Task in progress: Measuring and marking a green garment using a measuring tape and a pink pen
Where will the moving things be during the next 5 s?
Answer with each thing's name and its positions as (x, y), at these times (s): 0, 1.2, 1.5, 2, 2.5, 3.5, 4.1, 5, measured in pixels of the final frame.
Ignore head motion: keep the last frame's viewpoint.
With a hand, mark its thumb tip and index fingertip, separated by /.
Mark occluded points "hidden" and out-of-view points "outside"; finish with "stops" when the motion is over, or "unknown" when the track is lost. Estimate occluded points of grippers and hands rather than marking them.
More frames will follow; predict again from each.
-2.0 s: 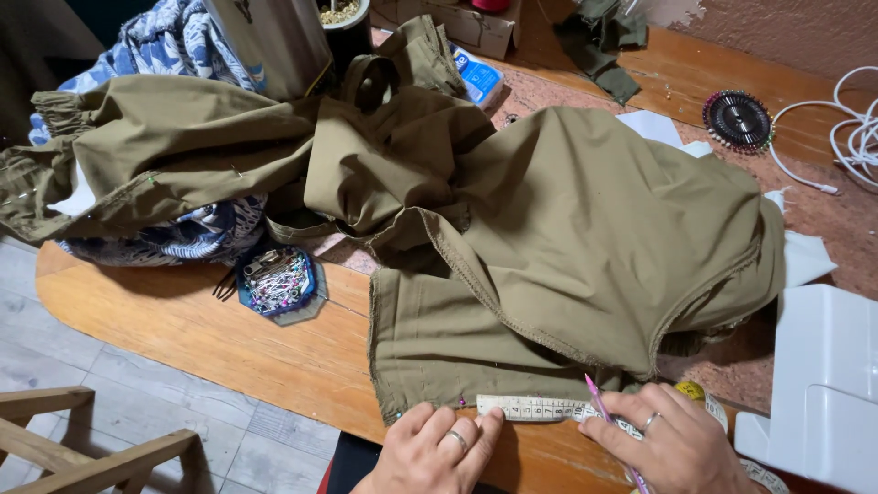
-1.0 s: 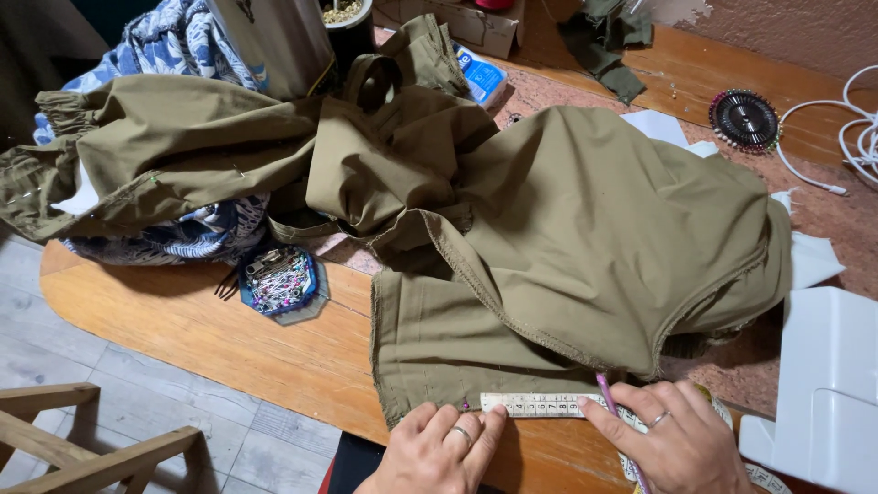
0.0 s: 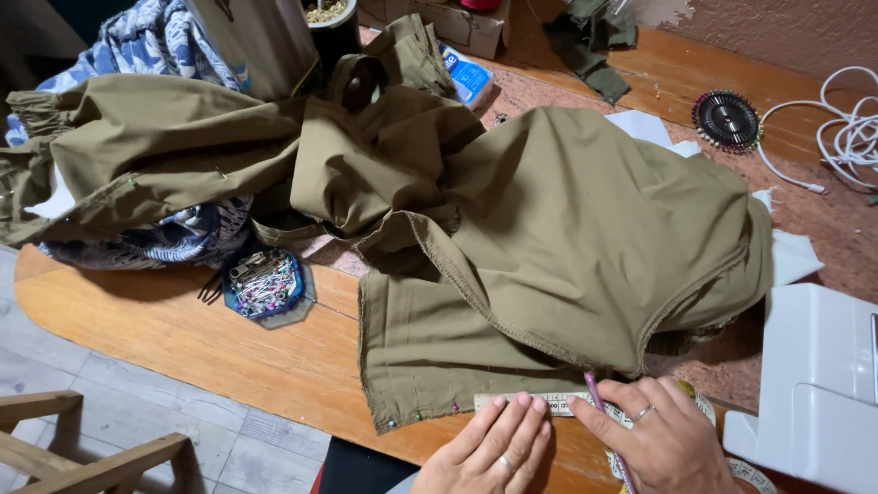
pink pen: (604, 417) (605, 417) (616, 433) (672, 425) (646, 404) (616, 392) (641, 400) (633, 403)
measuring tape: (557, 403) (558, 406) (560, 407) (564, 405) (579, 409) (569, 408) (587, 412) (584, 413)
right hand: (610, 431)/(576, 401) (615, 429)/(577, 401) (612, 427)/(584, 405) (631, 432)/(605, 382) (538, 397)/(527, 391) (523, 399)/(526, 396) (535, 400)/(540, 398) (535, 403)/(540, 401)

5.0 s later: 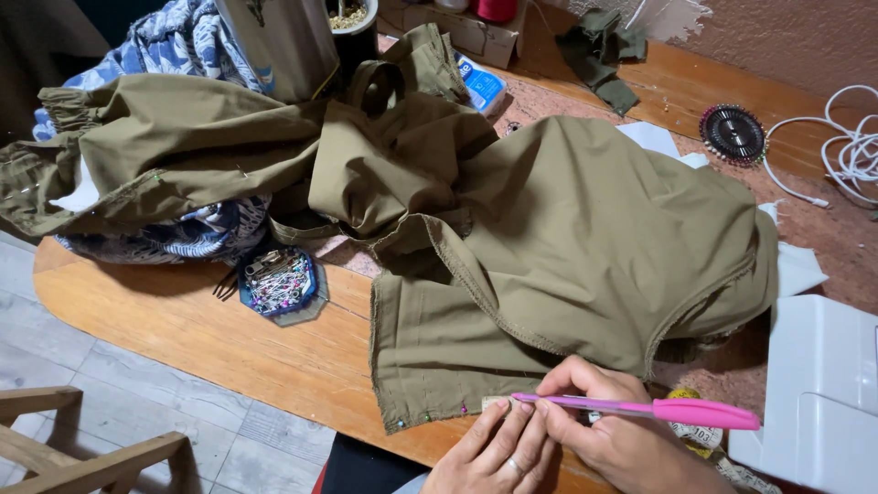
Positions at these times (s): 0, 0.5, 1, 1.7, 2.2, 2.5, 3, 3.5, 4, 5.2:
pink pen: (639, 408) (656, 417) (658, 421) (671, 423) (692, 421) (689, 419) (685, 422) (706, 426) (698, 426) (705, 430)
measuring tape: (590, 416) (498, 401) (496, 402) (560, 412) (563, 413) (566, 411) (564, 411) (572, 410) stops
left hand: (542, 458)/(556, 428) (545, 456)/(557, 424) (547, 455)/(557, 426) (546, 454)/(558, 425) (553, 454)/(559, 422) stops
right hand: (542, 405)/(547, 404) (555, 406)/(560, 406) (555, 409)/(558, 406) (568, 409)/(571, 404) (579, 409)/(583, 404) (584, 409)/(586, 402) (582, 409)/(585, 404) (598, 410)/(599, 406) (594, 409)/(596, 405) (600, 412)/(604, 406)

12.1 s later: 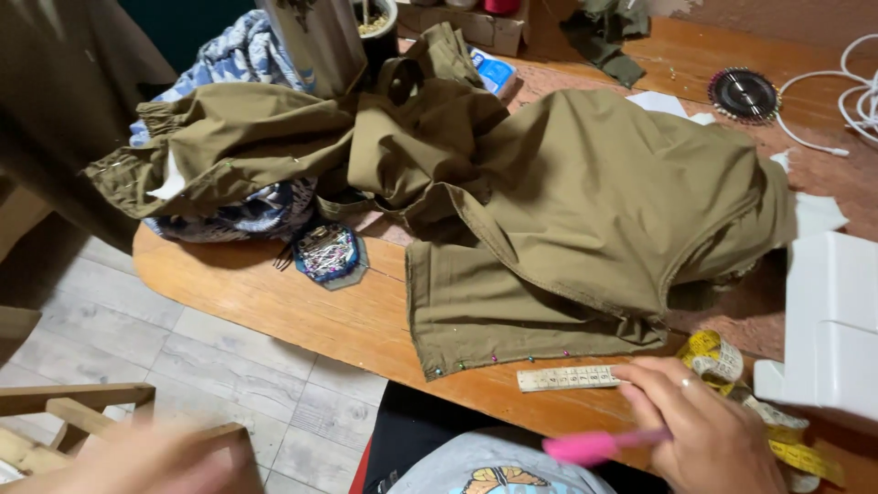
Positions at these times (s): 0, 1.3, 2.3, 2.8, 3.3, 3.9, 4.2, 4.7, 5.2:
pink pen: (617, 442) (547, 306) (706, 237) (795, 229) (467, 234) (485, 229) (482, 233) (491, 230) (489, 231)
measuring tape: (583, 376) (549, 352) (654, 272) (718, 276) (466, 289) (473, 282) (469, 284) (484, 279) (483, 280)
olive green garment: (569, 220) (557, 215) (555, 209) (554, 210) (540, 203) stops
left hand: (227, 479)/(246, 397) (428, 194)/(452, 210) (467, 273)/(468, 247) (462, 266)/(423, 283) (411, 234)/(468, 247) (438, 292)/(472, 252) (451, 302)/(474, 256) (456, 290)/(473, 258) (457, 289)/(472, 260)
right hand: (632, 389)/(621, 371) (566, 342)/(546, 326) (686, 276)/(690, 282) (744, 275)/(734, 277) (479, 284)/(495, 278) (487, 280)/(498, 272) (484, 281)/(496, 272) (498, 278)/(505, 271) (497, 278)/(504, 270)

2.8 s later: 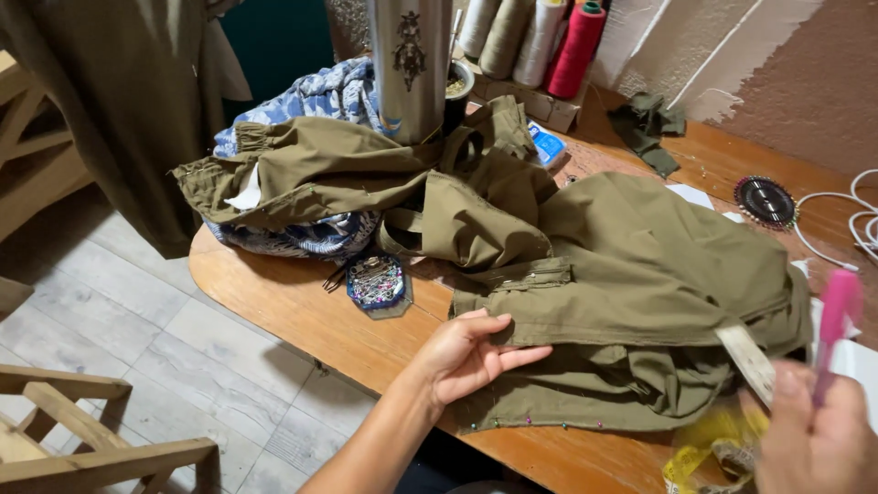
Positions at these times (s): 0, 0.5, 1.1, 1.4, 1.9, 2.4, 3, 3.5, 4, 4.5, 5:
pink pen: (831, 336) (521, 291) (537, 288) (533, 291) (543, 290) (541, 291) (542, 294) (555, 317) (577, 344) (562, 357) (551, 360)
measuring tape: (755, 368) (513, 342) (519, 336) (516, 337) (531, 335) (529, 335) (532, 337) (542, 358) (547, 361) (531, 375) (522, 379)
olive green garment: (604, 281) (591, 273) stops
left hand: (512, 319)/(472, 330) (469, 282)/(521, 303) (489, 341)/(522, 308) (500, 353)/(524, 312) (504, 342)/(521, 313) (504, 341)/(520, 315) (506, 340)/(520, 317) (506, 341)/(509, 319) (515, 345)/(516, 329) (524, 339)/(530, 323) (524, 334)/(520, 326)
right hand: (782, 371)/(769, 371) (528, 339)/(543, 336) (534, 337)/(544, 330) (531, 337)/(542, 330) (545, 337)/(551, 330) (544, 337)/(550, 330) (546, 337)/(552, 328) (559, 363)/(564, 344) (552, 391)/(543, 378) (530, 399)/(527, 378) (524, 403)/(519, 380)

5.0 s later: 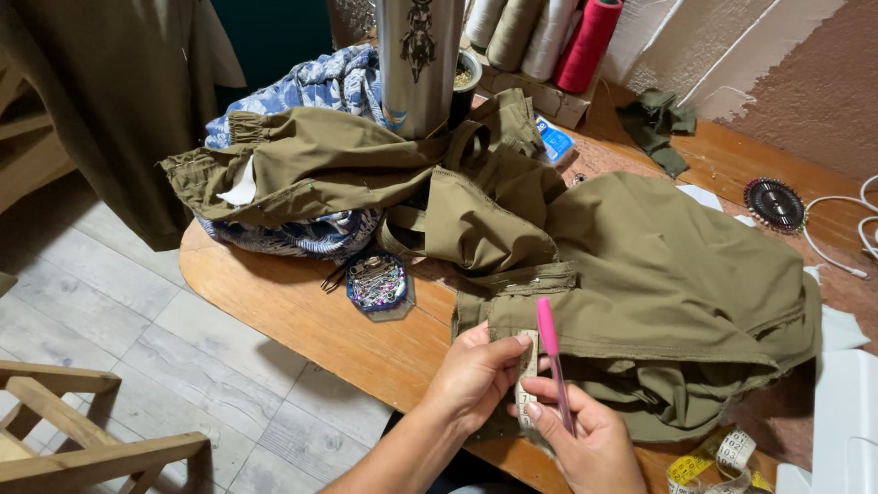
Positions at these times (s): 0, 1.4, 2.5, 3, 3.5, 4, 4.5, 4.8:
pink pen: (556, 365) (580, 353) (590, 325) (596, 362) (544, 435) (551, 401) stops
measuring tape: (527, 384) (526, 389) (528, 392) (528, 416) (506, 479) (518, 456) stops
left hand: (531, 339)/(526, 330) (531, 338)/(531, 327) (509, 312)/(518, 319) (472, 371)/(476, 345) (481, 445)/(480, 455) (475, 475)/(457, 481) outside outside
right hand: (528, 409)/(523, 385) (535, 396)/(566, 405) (539, 362)/(570, 376) (539, 410)/(577, 424) outside/(533, 485) (548, 458)/(564, 450) (545, 453)/(568, 449) (542, 453)/(567, 450)

